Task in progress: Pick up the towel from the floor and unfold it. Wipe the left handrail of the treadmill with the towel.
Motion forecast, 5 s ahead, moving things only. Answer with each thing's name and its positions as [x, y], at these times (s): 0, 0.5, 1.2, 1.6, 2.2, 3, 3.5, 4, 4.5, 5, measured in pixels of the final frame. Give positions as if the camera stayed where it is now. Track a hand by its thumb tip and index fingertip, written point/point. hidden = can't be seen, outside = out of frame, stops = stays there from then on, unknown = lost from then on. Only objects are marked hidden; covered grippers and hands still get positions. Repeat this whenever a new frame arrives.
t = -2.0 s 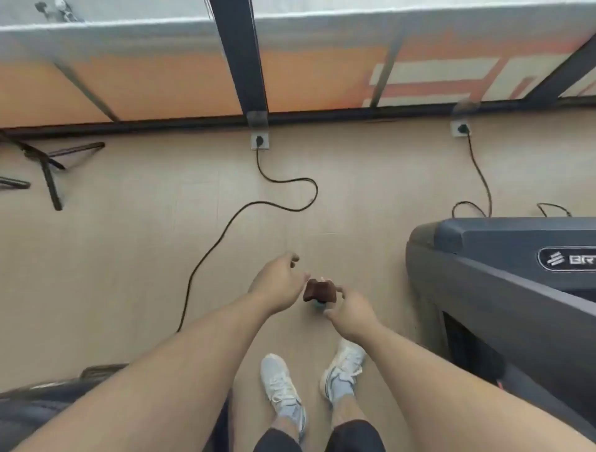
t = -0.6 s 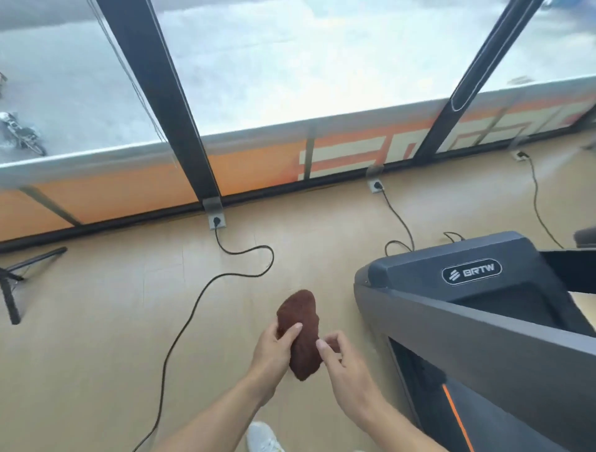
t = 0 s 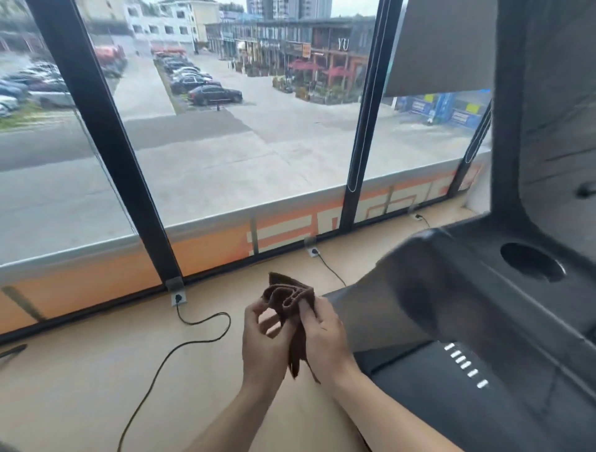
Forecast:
brown towel: [290, 312] [485, 444] [482, 287] [498, 273] [540, 286] [555, 288] [488, 247] [547, 282] [498, 246] outside
left hand: [296, 319]/[281, 301] [455, 348]/[466, 341] [429, 218]/[416, 217] [440, 199]/[434, 199] [505, 188]/[463, 213] [483, 183]/[456, 210] [469, 177]/[456, 198] [480, 174]/[458, 196] [459, 173]/[457, 196] outside
right hand: [304, 299]/[289, 301] [554, 340]/[514, 351] [450, 243]/[457, 222] [465, 241]/[450, 220] [535, 272]/[522, 265] [572, 310]/[533, 285] [465, 224]/[441, 207] [546, 297]/[500, 258] [475, 236]/[445, 216] outside

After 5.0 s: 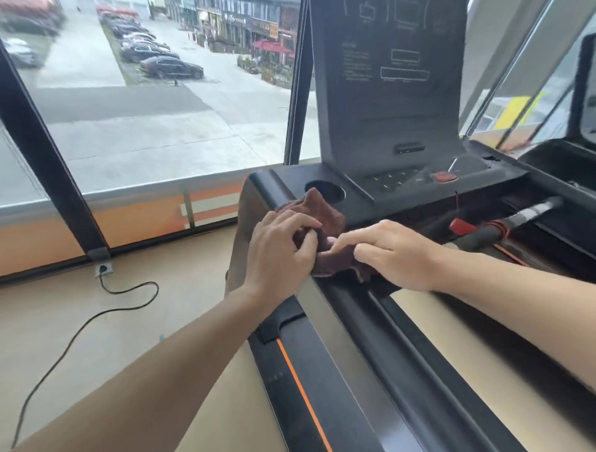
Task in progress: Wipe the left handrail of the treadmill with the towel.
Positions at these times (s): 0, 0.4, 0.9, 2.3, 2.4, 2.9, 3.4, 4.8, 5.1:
brown towel: [319, 235] [400, 371] [308, 252] outside outside outside [365, 313] outside outside
left hand: [311, 230]/[321, 229] [382, 362]/[363, 317] [307, 240]/[293, 214] outside outside outside/[402, 419] [373, 293]/[358, 260] outside [503, 451]/[447, 390]
right hand: [357, 252]/[332, 270] [429, 397]/[406, 324] [331, 271]/[325, 230] outside outside outside/[442, 367] [396, 315]/[375, 326] outside outside/[463, 447]

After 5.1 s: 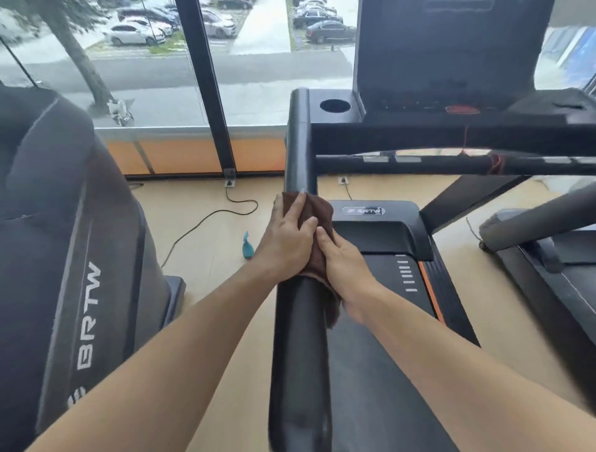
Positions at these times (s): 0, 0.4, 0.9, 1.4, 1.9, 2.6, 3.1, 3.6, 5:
brown towel: [310, 244] [308, 220] [335, 184] [399, 126] [338, 159] [365, 166] [442, 173] [358, 171] [428, 172]
left hand: [312, 215]/[304, 188] [320, 197]/[310, 167] [322, 171]/[307, 144] [395, 146]/[389, 146] [362, 202]/[349, 212] [394, 185]/[366, 200] [430, 188]/[405, 181] [357, 180]/[342, 185] [433, 184]/[427, 183]
right hand: [315, 229]/[306, 223] [324, 217]/[307, 248] [348, 174]/[352, 182] [412, 107]/[400, 100] [346, 174]/[330, 145] [371, 170]/[360, 161] [434, 180]/[419, 171] [340, 165]/[342, 160] [423, 177]/[419, 180]

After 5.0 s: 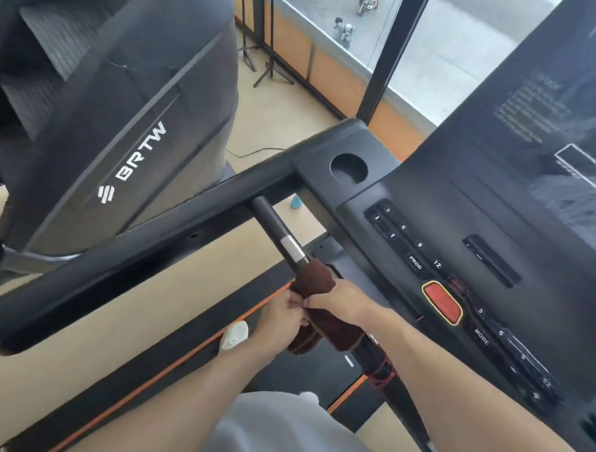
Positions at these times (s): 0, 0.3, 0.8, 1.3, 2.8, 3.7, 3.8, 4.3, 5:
brown towel: [321, 306] [328, 305] [315, 288] [260, 212] outside outside outside [398, 392] outside
left hand: [299, 318]/[308, 312] [322, 348]/[332, 337] [264, 270]/[274, 257] [224, 242]/[233, 243] outside [395, 399]/[389, 355] [397, 399]/[391, 354] [385, 359]/[389, 350] [387, 358]/[392, 351]
right hand: [306, 304]/[315, 302] [329, 329]/[341, 298] [304, 295]/[324, 275] [246, 207]/[266, 201] [423, 451]/[449, 410] outside/[471, 442] outside/[468, 447] [376, 390]/[400, 377] outside/[448, 448]

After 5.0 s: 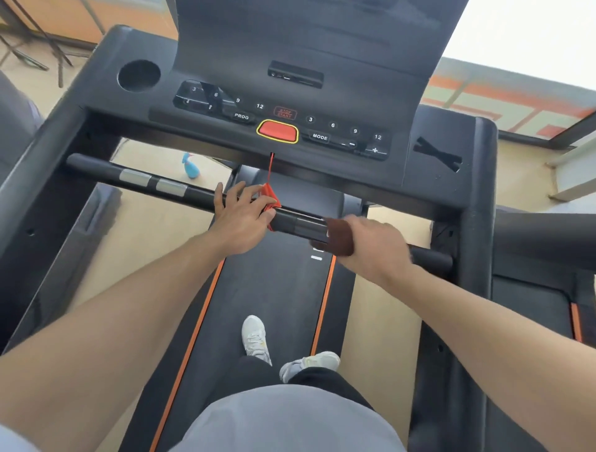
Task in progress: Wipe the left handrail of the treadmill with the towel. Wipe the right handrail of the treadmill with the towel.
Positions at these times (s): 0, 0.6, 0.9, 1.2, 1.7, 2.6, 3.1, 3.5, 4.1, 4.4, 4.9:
brown towel: [345, 237] [384, 252] [393, 254] [342, 312] outside outside [445, 397] [459, 314] outside outside outside
left hand: [268, 205]/[276, 201] [271, 200]/[273, 201] [327, 241]/[330, 237] [382, 277]/[384, 295] outside outside [436, 375]/[455, 404] [450, 286]/[425, 290] outside/[416, 406] outside outside
right hand: [333, 247]/[346, 232] [380, 264]/[386, 235] [404, 277]/[404, 243] [313, 333]/[334, 305] outside outside [438, 365]/[507, 359] [469, 267]/[498, 248] outside outside outside/[476, 451]

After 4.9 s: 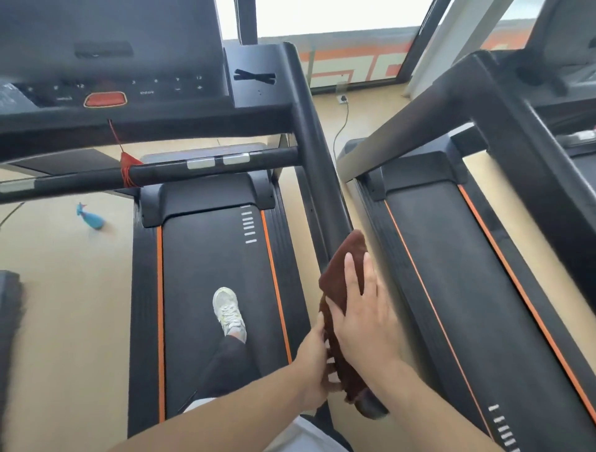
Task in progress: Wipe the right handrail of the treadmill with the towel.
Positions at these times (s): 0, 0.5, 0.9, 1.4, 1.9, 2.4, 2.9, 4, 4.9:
brown towel: [347, 308] [295, 150] [277, 97] [269, 78] [287, 107] [288, 101] [251, 88] [296, 125] [298, 96]
left hand: [329, 308]/[352, 330] [292, 147]/[286, 149] [241, 82]/[236, 48] [259, 60]/[250, 31] [297, 112]/[295, 83] [263, 108]/[273, 91] [241, 52]/[241, 20] [283, 154]/[296, 115] [285, 85]/[289, 91]
right hand: [328, 301]/[354, 258] [297, 136]/[302, 120] [256, 81]/[266, 70] [252, 33]/[257, 48] [310, 78]/[306, 86] [279, 95]/[277, 84] [232, 43]/[233, 50] [293, 124]/[318, 122] [306, 91]/[313, 96]

